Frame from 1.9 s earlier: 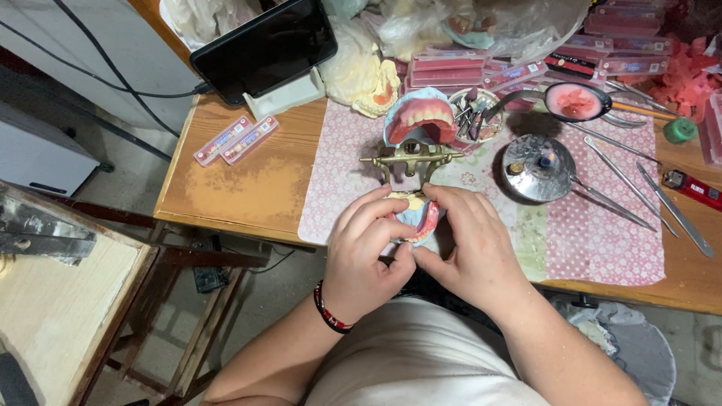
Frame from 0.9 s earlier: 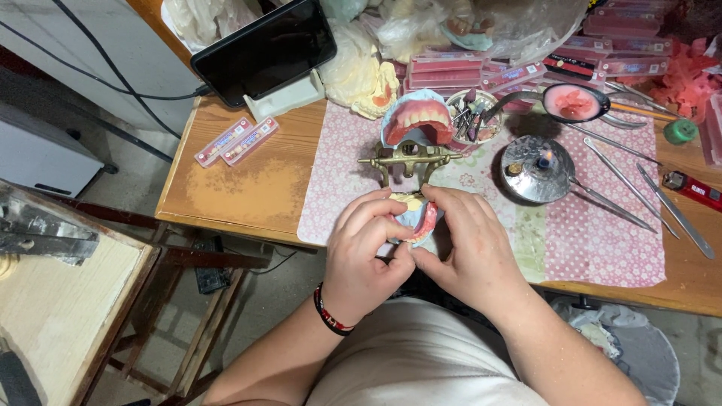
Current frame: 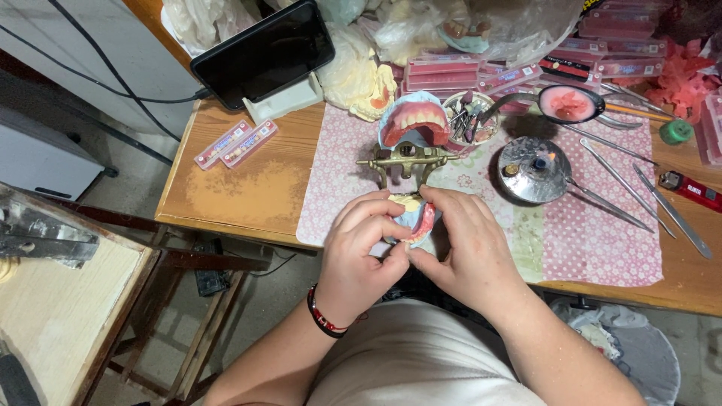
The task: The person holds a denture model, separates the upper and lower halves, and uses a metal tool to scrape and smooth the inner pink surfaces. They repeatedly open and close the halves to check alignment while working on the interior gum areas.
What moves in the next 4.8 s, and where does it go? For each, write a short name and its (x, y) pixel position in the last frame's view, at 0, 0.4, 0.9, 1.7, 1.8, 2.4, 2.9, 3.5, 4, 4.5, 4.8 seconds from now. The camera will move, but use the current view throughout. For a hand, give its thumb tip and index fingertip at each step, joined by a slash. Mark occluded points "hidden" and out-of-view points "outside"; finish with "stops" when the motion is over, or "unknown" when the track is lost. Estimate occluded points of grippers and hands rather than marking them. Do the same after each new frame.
long metal wax spatula: (627, 187) (627, 187) (627, 187) (627, 187) (627, 187) (491, 184) (471, 174) stops
left hand: (402, 239)/(408, 234) (409, 241)/(405, 234) (408, 242)/(405, 233) (411, 239)/(393, 200) (412, 240)/(388, 195) (400, 240)/(371, 183) stops
right hand: (411, 251)/(422, 192) (411, 245)/(422, 193) (410, 247)/(421, 192) (651, 216)/(654, 193) (651, 218)/(655, 192) (436, 225)/(439, 223) (425, 224)/(429, 213) stops

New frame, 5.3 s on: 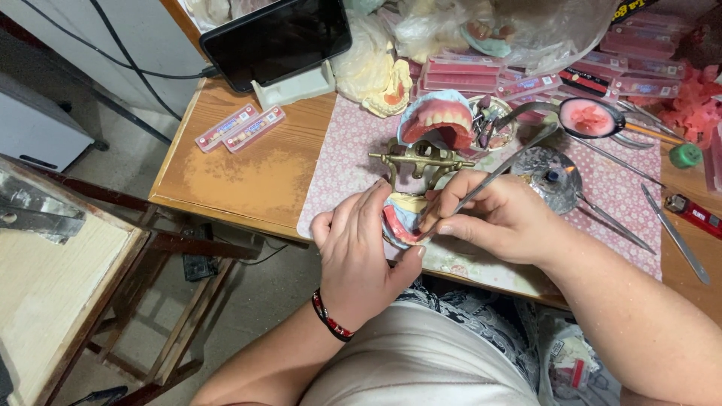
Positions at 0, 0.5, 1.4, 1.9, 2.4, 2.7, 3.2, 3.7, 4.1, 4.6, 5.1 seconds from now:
long metal wax spatula: (491, 179) (488, 179) (487, 184) (486, 187) (486, 188) (486, 190) (486, 192) (485, 198) (490, 186) stops
right hand: (441, 227)/(446, 219) (441, 226)/(445, 220) (437, 229)/(442, 225) (437, 230)/(442, 226) (437, 233)/(441, 228) (436, 233)/(439, 229) (436, 233)/(440, 231) (437, 236)/(440, 235) (439, 230)/(440, 224) (440, 231)/(440, 231) (438, 232)/(442, 230)

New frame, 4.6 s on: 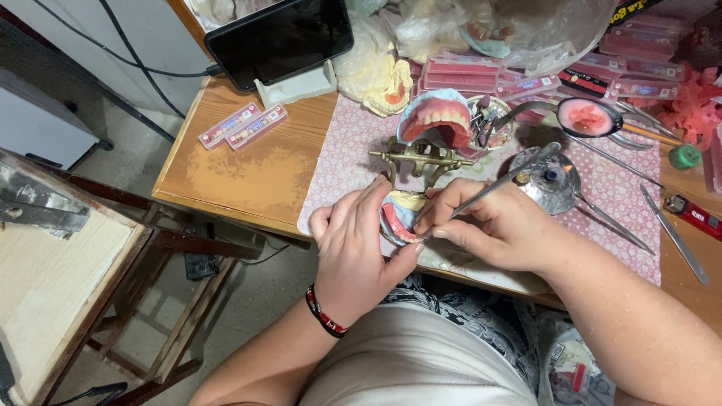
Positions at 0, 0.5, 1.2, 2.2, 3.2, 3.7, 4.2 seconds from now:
left hand: (419, 240)/(388, 186) (408, 242)/(388, 187) (403, 244)/(390, 188) (407, 241)/(391, 187) stops

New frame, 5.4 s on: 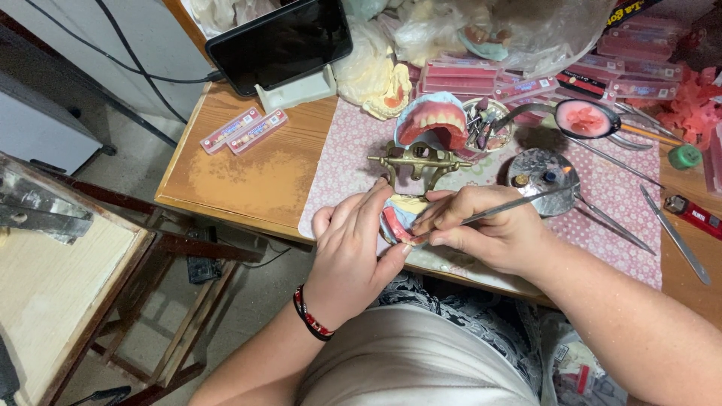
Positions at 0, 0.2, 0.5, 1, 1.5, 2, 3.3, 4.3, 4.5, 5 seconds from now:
denture model on hinged brass articulator: (419, 170) (417, 171) (417, 171) (413, 178) (412, 180) (425, 178) (496, 210) (487, 221) stops
long metal wax spatula: (499, 210) (500, 213) (505, 205) outside outside (702, 229) (662, 194) stops
left hand: (407, 242)/(391, 192) (409, 244)/(392, 194) (409, 247)/(389, 191) (408, 253)/(389, 200) (420, 268)/(385, 196) (390, 186)/(356, 138) (514, 180)/(541, 152) (512, 190)/(538, 172) (512, 190)/(541, 173) (514, 187)/(544, 172)
right hand: (434, 242)/(443, 233) (431, 237)/(446, 232) (440, 229)/(453, 222) (643, 126)/(686, 131) (656, 108)/(686, 110) (675, 201)/(690, 199) (486, 284)/(502, 211) (474, 289)/(496, 227) stops

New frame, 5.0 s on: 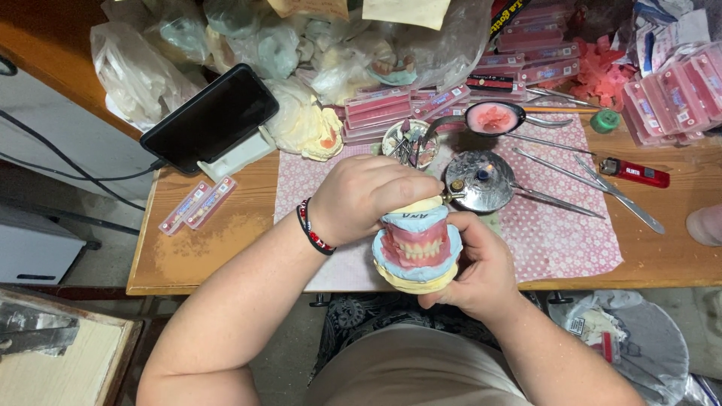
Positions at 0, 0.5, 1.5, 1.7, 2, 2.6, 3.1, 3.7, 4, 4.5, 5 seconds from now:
denture model on hinged brass articulator: (417, 240) (417, 240) (424, 235) (425, 233) (427, 231) (422, 228) (426, 228) (426, 230) (425, 231) (415, 239) (406, 233)
left hand: (423, 206)/(445, 185) (425, 205)/(446, 185) (434, 223)/(446, 185) (431, 226)/(443, 187) (431, 228)/(443, 187) (433, 227)/(438, 183) (431, 226)/(437, 185) (429, 227)/(430, 191) (431, 228)/(430, 192) (424, 220)/(429, 190) (403, 195)/(428, 178)
right hand: (418, 307)/(432, 237) (418, 307)/(431, 236) (432, 301)/(439, 245) (432, 294)/(442, 247) (435, 292)/(443, 246) (425, 293)/(441, 250) (436, 284)/(442, 242) (440, 285)/(445, 246) (436, 288)/(444, 247) (417, 302)/(433, 244) (422, 271)/(434, 208)

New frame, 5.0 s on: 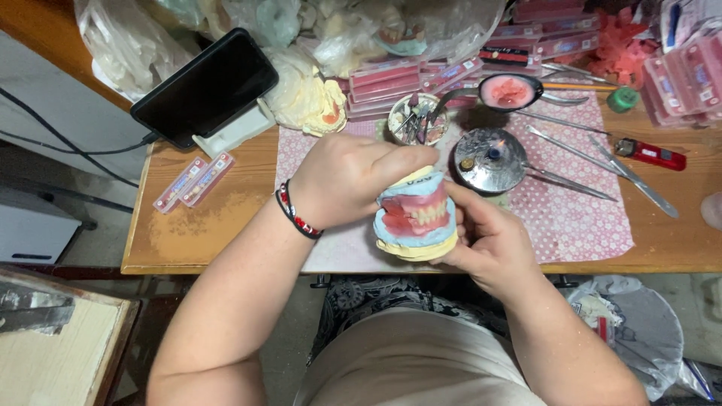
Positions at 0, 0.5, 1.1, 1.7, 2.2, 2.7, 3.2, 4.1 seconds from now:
denture model on hinged brass articulator: (414, 212) (389, 206) (383, 187) (378, 185) (387, 187) stops
long metal wax spatula: (576, 152) (576, 152) (569, 143) (622, 157) (511, 280) (492, 300) (474, 305) (480, 309)
left hand: (413, 172)/(441, 153) (383, 185)/(376, 147) (366, 187)/(345, 116) (361, 218)/(361, 202) (432, 261)/(401, 213) (437, 245)/(413, 213) (429, 243)/(408, 215) (429, 243)/(406, 212)
right hand: (429, 252)/(442, 188) (423, 244)/(432, 190) (595, 163)/(591, 144) (612, 156)/(608, 155) (462, 257)/(483, 255) (452, 267)/(465, 272) (440, 265)/(447, 269) (440, 265)/(442, 269)

